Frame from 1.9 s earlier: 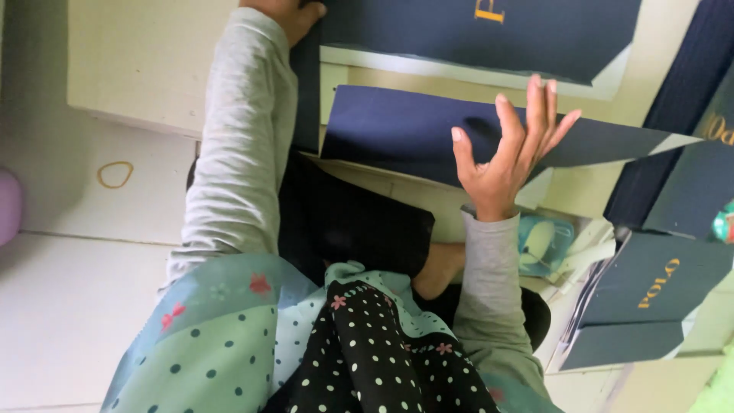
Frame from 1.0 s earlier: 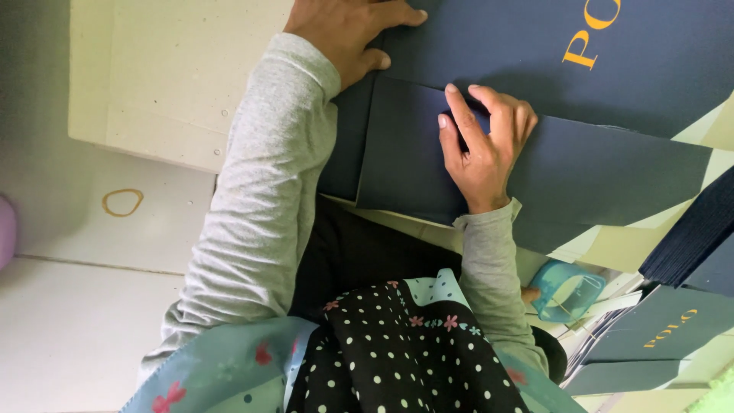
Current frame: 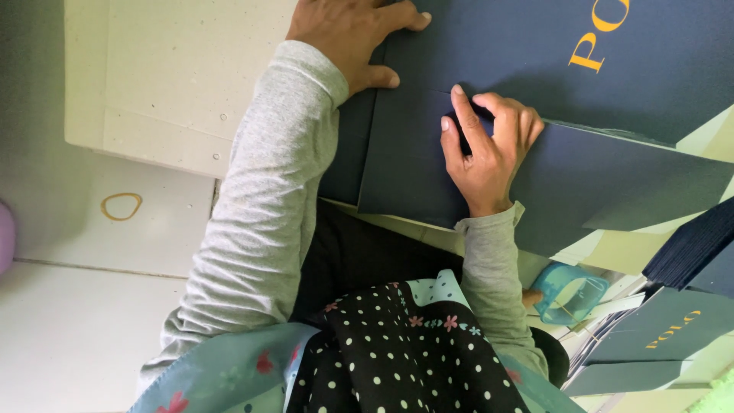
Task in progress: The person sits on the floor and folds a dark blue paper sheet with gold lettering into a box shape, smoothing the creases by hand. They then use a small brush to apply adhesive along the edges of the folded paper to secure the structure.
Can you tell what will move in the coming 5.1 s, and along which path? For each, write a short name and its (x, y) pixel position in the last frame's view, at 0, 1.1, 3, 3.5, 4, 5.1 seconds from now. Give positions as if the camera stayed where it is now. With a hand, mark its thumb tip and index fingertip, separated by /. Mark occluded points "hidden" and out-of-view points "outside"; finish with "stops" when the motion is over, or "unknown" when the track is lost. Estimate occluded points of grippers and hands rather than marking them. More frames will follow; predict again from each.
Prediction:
dark blue POLO paper sheet: (533, 92) (550, 97) (544, 117) (544, 120) (539, 114) (515, 112)
right hand: (448, 115)/(452, 89) (541, 122)/(547, 121) (536, 141)/(540, 129) (530, 142)/(534, 132) (532, 142)/(534, 132) (515, 142)/(518, 131)

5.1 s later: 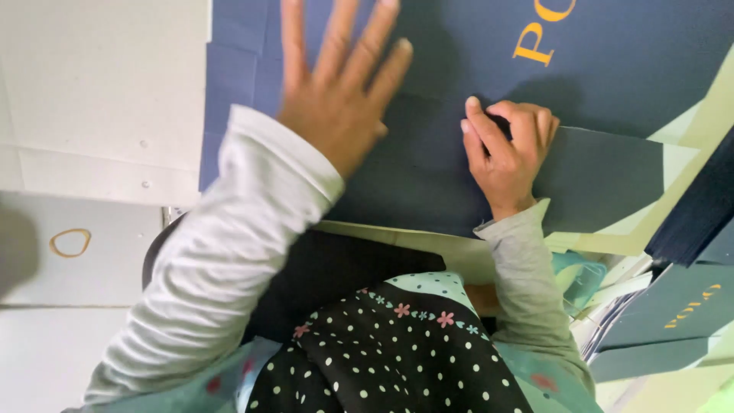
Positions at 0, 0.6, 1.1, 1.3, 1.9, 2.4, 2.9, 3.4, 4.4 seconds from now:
dark blue POLO paper sheet: (459, 80) (435, 86) (431, 90) (431, 92) (431, 95) (413, 101) (427, 106) (429, 103) (421, 102)
left hand: (377, 124)/(410, 42) (425, 196)/(438, 118) (420, 203)/(433, 123) (416, 204)/(431, 125) (475, 192)/(506, 141) (470, 199)/(497, 148) (463, 207)/(485, 158) (475, 199)/(481, 154) (470, 200)/(499, 145)
right hand: (468, 116)/(467, 102) (524, 123)/(533, 113) (521, 130)/(527, 124) (520, 131)/(526, 129) (516, 144)/(531, 128) (529, 209)/(546, 180) (513, 218)/(530, 188) (578, 212)/(623, 172) (567, 217)/(599, 166)

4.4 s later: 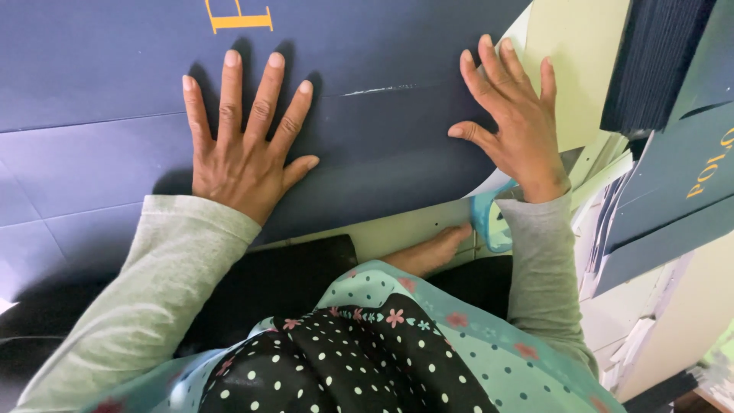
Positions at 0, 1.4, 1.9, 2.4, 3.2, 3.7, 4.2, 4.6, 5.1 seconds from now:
dark blue POLO paper sheet: (183, 69) (163, 93) (156, 93) (173, 98) (180, 105) (231, 83) (223, 72) (231, 74) (243, 70)
left hand: (316, 160)/(310, 84) (315, 170)/(307, 90) (314, 169)/(304, 92) (316, 170)/(305, 93) (319, 166)/(306, 92) (121, 177)/(65, 81) (73, 191)/outside (98, 183)/(27, 96) (136, 171)/(45, 96)
right hand: (446, 137)/(462, 62) (436, 131)/(442, 99) (408, 135)/(411, 102) (401, 136)/(402, 106) (327, 145)/(334, 110) (355, 128)/(353, 87) (353, 128)/(351, 82) (344, 133)/(341, 93) (158, 178)/(144, 104)

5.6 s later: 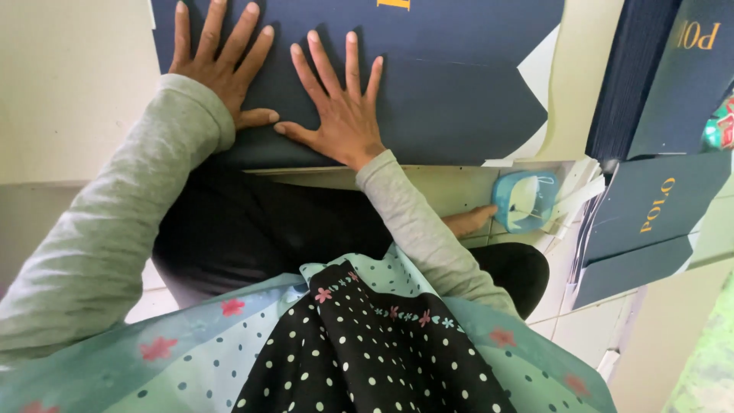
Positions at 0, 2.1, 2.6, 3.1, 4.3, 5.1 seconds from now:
dark blue POLO paper sheet: (356, 52) (350, 89) (368, 80) (340, 77) (333, 52) (343, 35)
right hand: (275, 131)/(297, 51) (240, 175)/(216, 140) (397, 168)/(417, 119) (387, 148)/(411, 112) (489, 118)/(503, 93) (252, 121)/(248, 79)

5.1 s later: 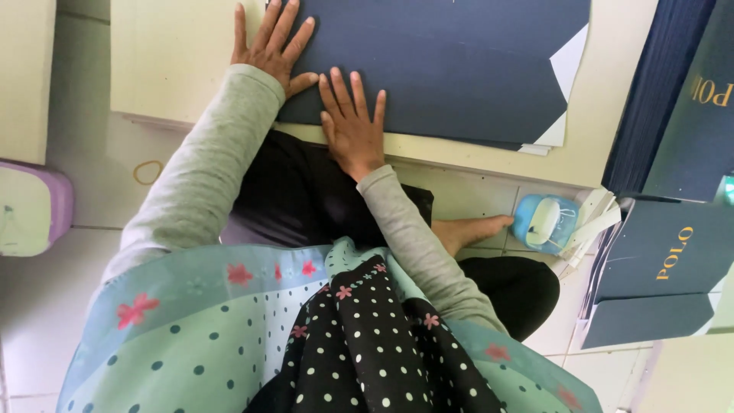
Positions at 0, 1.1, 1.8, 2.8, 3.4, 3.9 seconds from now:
dark blue POLO paper sheet: (419, 52) (422, 33) (442, 41) (475, 60) (449, 55) (470, 46)
left hand: (318, 76)/(311, 19) (310, 58)/(307, 14) (371, 147)/(389, 127) (346, 19)/outside (312, 47)/(312, 24) (308, 17)/(304, 14)
right hand: (326, 115)/(331, 79) (321, 149)/(305, 117) (470, 161)/(484, 133) unknown

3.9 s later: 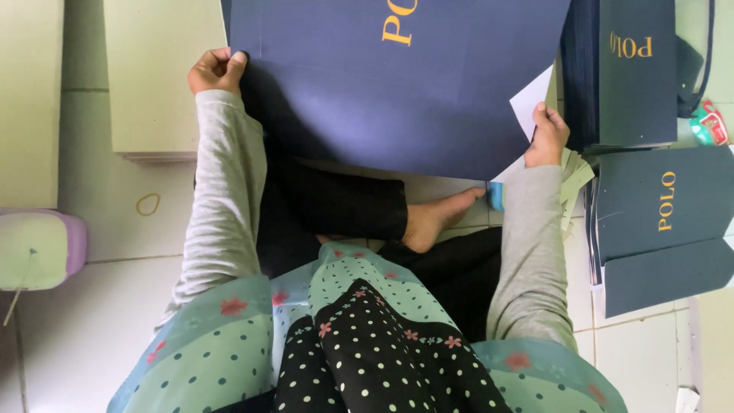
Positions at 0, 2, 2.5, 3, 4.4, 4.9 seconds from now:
dark blue POLO paper sheet: (392, 52) (353, 37) (349, 27) outside (350, 67) (351, 71)
left hand: (240, 58)/(235, 57) outside unknown
right hand: (541, 107)/(539, 104) (352, 96)/outside outside outside (345, 110)/(342, 85) (341, 110)/(342, 81)

